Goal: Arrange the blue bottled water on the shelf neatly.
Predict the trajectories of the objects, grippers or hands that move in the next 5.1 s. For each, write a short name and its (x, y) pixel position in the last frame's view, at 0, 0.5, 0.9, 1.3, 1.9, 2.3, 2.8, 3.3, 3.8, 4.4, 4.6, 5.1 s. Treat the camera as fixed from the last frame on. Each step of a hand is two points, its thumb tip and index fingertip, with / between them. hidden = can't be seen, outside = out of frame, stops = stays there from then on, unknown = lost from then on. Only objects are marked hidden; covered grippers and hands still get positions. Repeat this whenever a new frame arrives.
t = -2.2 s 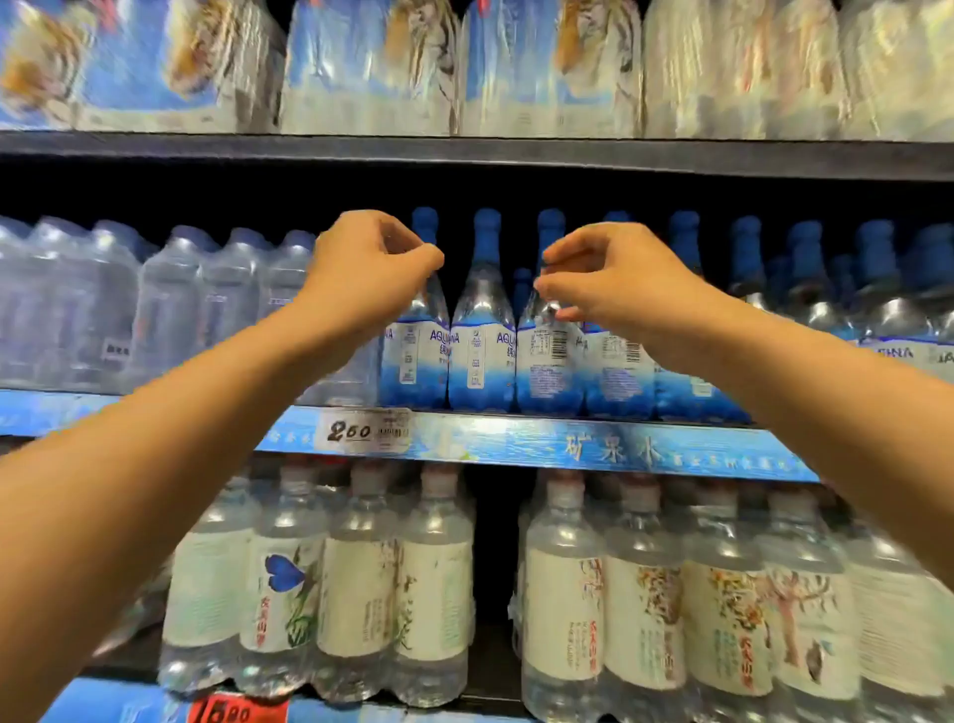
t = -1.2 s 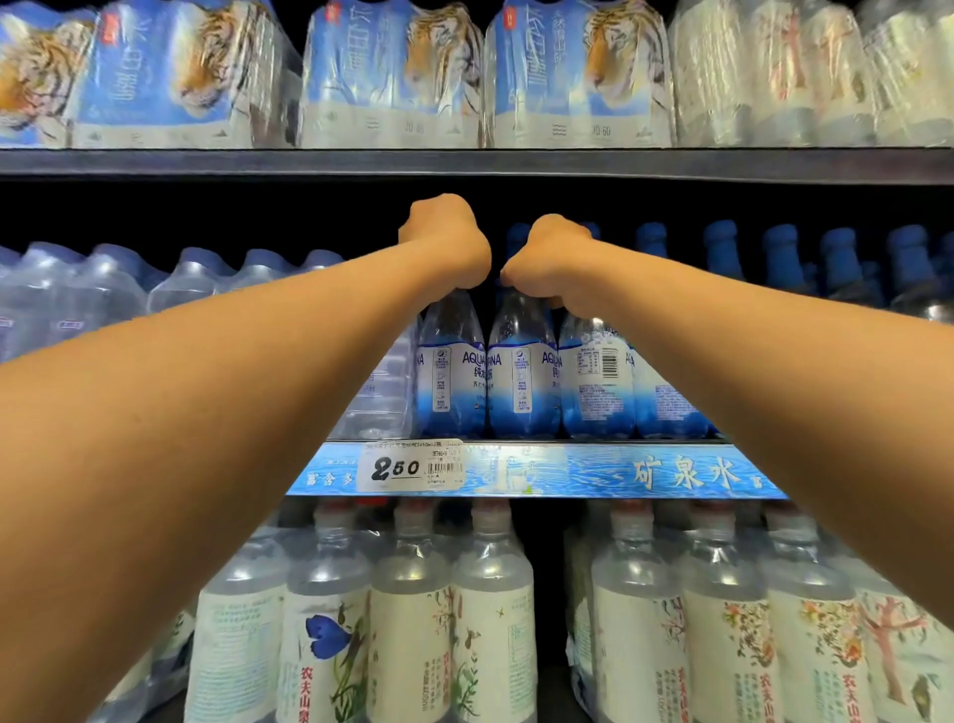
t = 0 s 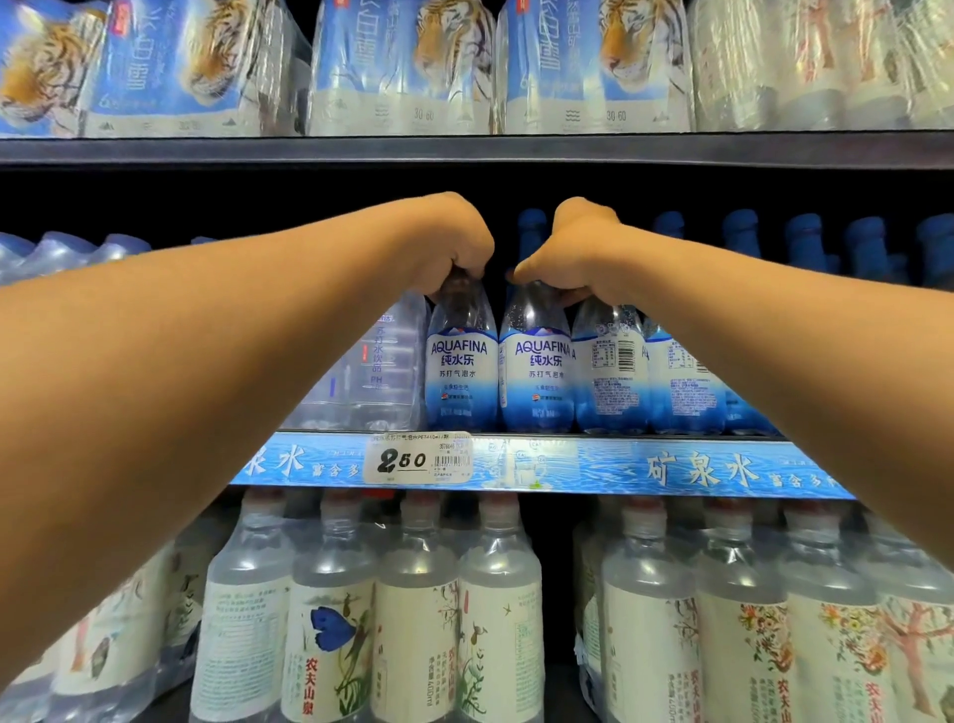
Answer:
blue Aquafina bottle: (462, 332) (462, 333) (461, 334) (474, 398) stops
blue Aquafina bottle: (535, 332) (536, 332) (535, 332) (557, 344) stops
blue Aquafina bottle: (678, 364) (678, 364) (678, 364) (678, 364) (706, 332) (696, 336) (702, 335) (702, 333) (696, 332) (692, 332) stops
left hand: (470, 270)/(478, 263) (470, 274)/(474, 262) (477, 267)/(480, 251) (505, 237)/(454, 207) (646, 259)/(640, 255) (619, 287)/(615, 275) (625, 278)/(621, 269) (629, 280)/(620, 256) (620, 276)/(597, 259) (611, 274)/(608, 256) (608, 273)/(599, 252) (612, 268)/(592, 258)
right hand: (499, 277)/(538, 263) (515, 268)/(543, 263) (508, 265)/(544, 265) (618, 231)/(645, 224) (674, 255)/(718, 255) (665, 271)/(686, 270) (640, 274)/(702, 256) (648, 260)/(701, 255) (656, 257)/(682, 260) stops

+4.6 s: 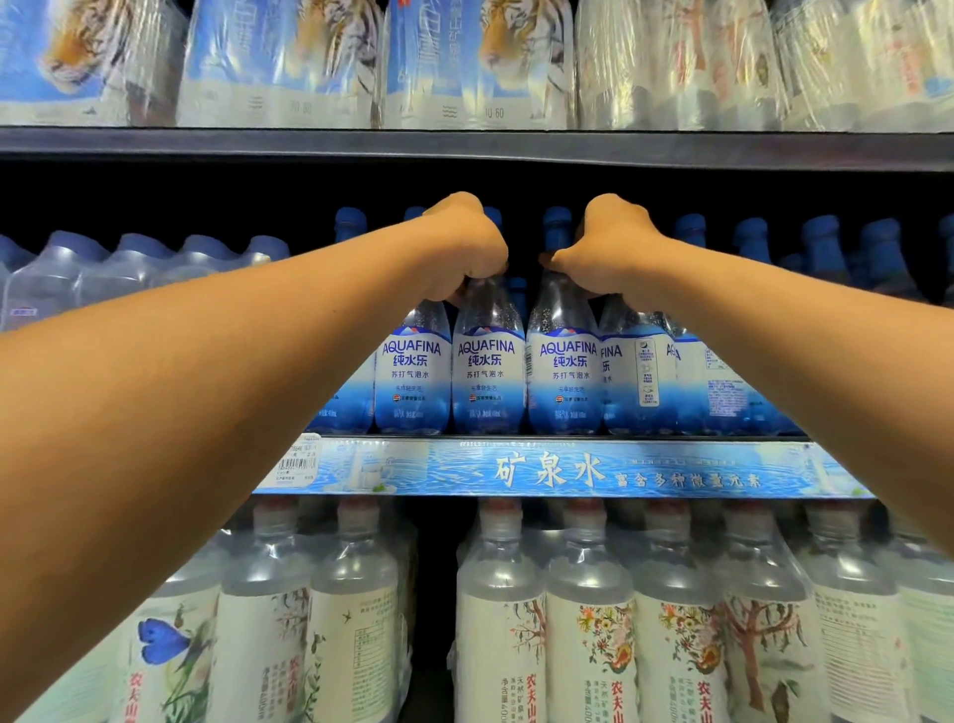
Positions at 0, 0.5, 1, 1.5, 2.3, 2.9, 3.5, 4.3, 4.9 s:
blue Aquafina bottle: (489, 332) (488, 333) (517, 275) stops
blue Aquafina bottle: (704, 364) (704, 364) (704, 364) (704, 364) (728, 336) (722, 332) (713, 334) stops
left hand: (492, 272)/(486, 251) (498, 267)/(480, 256) (574, 229)/(536, 223) (664, 249)/(642, 241) (638, 266)/(627, 250) (643, 265)/(636, 248) (660, 260)/(641, 252) (648, 270)/(622, 242) (640, 262)/(623, 251)
right hand: (536, 257)/(569, 252) (543, 258)/(568, 253) (635, 229)/(657, 223) (713, 268)/(738, 267) (677, 267)/(718, 264) (670, 267)/(710, 263) (673, 272)/(695, 264) (668, 271)/(701, 258) (671, 267)/(703, 262)

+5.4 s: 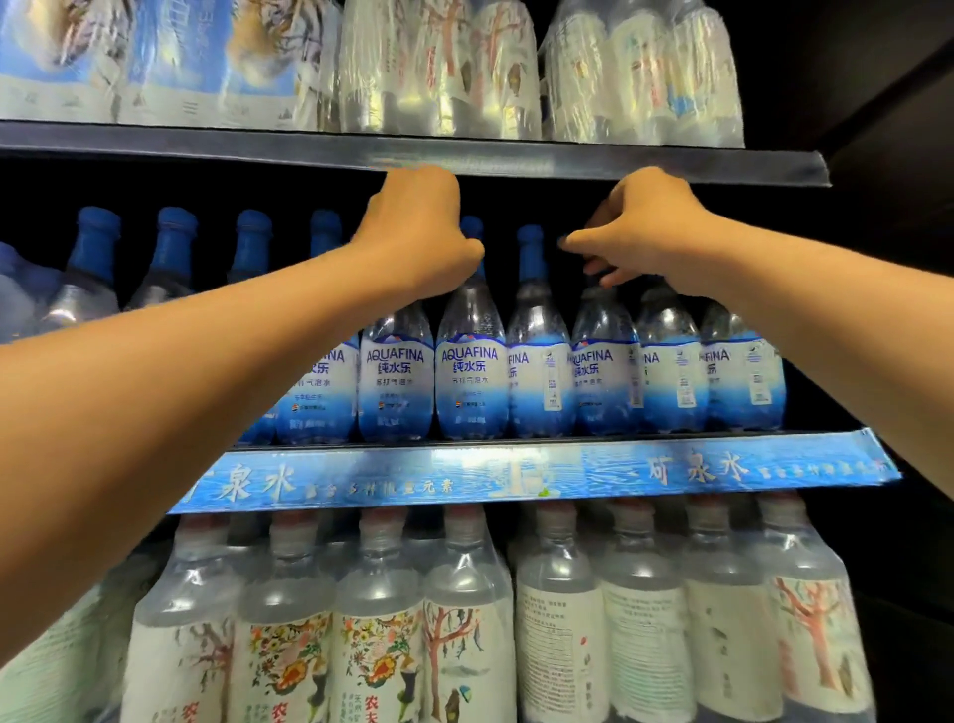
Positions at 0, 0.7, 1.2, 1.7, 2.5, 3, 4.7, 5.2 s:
blue Aquafina bottle: (538, 338) (547, 342) (551, 337) (556, 336) (558, 339) (619, 400) stops
blue Aquafina bottle: (605, 338) (615, 341) (619, 336) (620, 336) (619, 337) (630, 345) stops
blue Aquafina bottle: (739, 340) (739, 340) (739, 340) (739, 340) (739, 340) (739, 340) (756, 333) (759, 335)
left hand: (459, 240)/(432, 237) (545, 271)/(548, 267) (548, 273)/(538, 263) (577, 280)/(535, 254) (570, 281)/(539, 266) (570, 251)/(554, 247) (679, 266)/(688, 261) (696, 287)/(684, 265)
right hand: (555, 245)/(582, 248) (568, 281)/(623, 265) (597, 284)/(618, 268) (576, 280)/(616, 269) (577, 281)/(611, 273) (614, 251)/(640, 253) (710, 270)/(736, 254) (715, 266)/(746, 254)

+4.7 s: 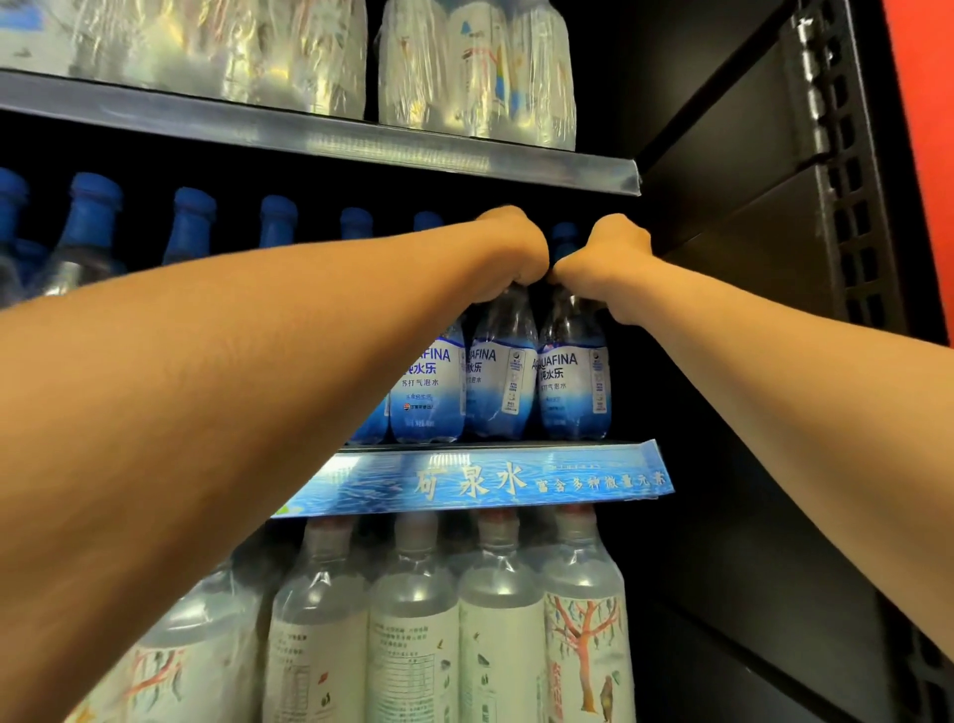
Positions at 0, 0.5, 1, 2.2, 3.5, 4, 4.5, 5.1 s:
blue Aquafina bottle: (370, 417) (370, 417) (370, 417) (370, 417) (343, 335) (354, 338) (356, 334) (362, 335)
blue Aquafina bottle: (432, 365) (432, 365) (432, 365) (432, 365) (431, 338) stops
blue Aquafina bottle: (572, 340) (571, 343) (572, 342) (569, 341) (555, 402) stops
left hand: (511, 268)/(520, 262) (523, 290)/(510, 266) (505, 285)/(501, 272) (510, 293)/(502, 273) (360, 252)/(343, 242) (351, 266)/(336, 245) (348, 270)/(333, 246) (309, 232)/(291, 247)
right hand: (550, 275)/(574, 260) (556, 270)/(580, 260) (547, 271)/(558, 262) (544, 276)/(568, 265) (408, 272)/(446, 255) (397, 270)/(446, 259) (400, 273)/(445, 263) (390, 245)/(441, 260)

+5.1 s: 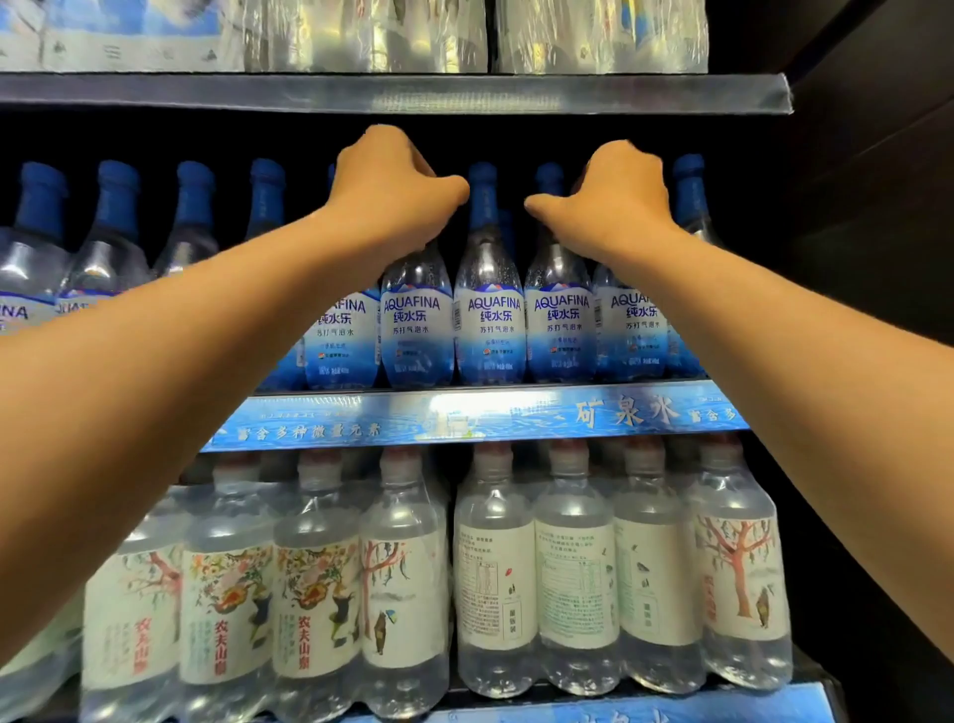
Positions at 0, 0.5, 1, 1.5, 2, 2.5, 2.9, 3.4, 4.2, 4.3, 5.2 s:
right hand: (524, 196)/(577, 206) (318, 460)/(372, 422) unknown

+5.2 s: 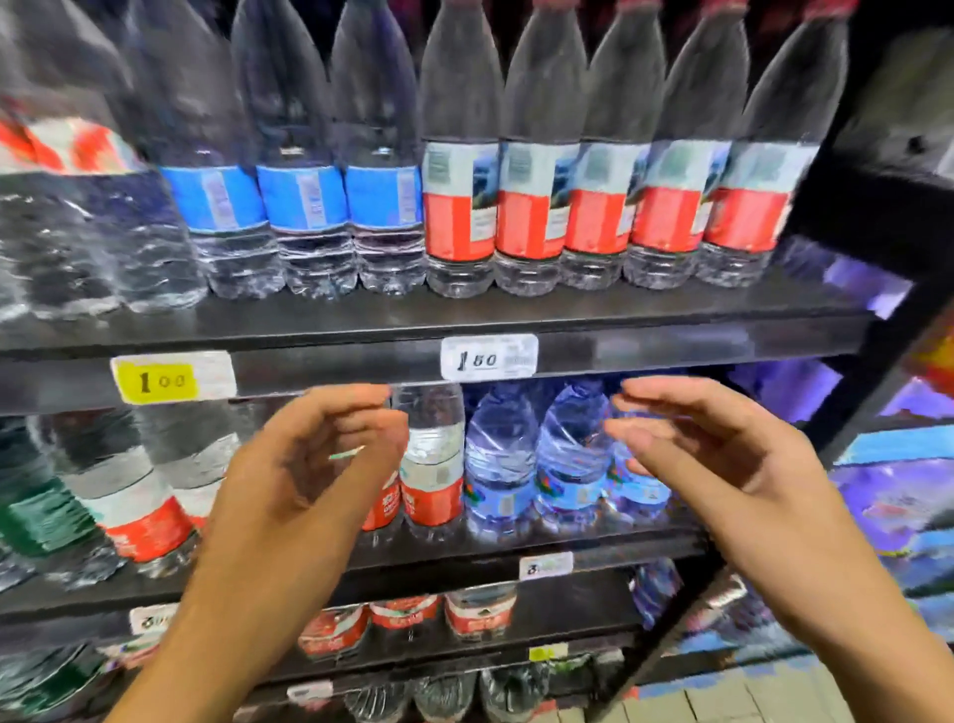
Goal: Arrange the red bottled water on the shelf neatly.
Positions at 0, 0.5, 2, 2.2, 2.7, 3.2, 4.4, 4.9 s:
red-capped water bottle with red label: (678, 157) (678, 157) (681, 167) (688, 168) (698, 166) (693, 167) (690, 161) (699, 161)
left hand: (399, 436)/(398, 403) (648, 256)/(624, 217) (725, 62)/(743, 54) (763, 64)/(759, 63) (778, 92)/(749, 73) (738, 98)/(737, 92) (732, 129)/(712, 132) (768, 116)/(726, 124)
right hand: (635, 442)/(628, 398) (857, 224)/(830, 186) (784, 73)/(793, 93) (801, 62)/(785, 84) (795, 77)/(795, 77) (793, 82)/(814, 110) (788, 111)/(795, 132) (789, 103)/(795, 121)

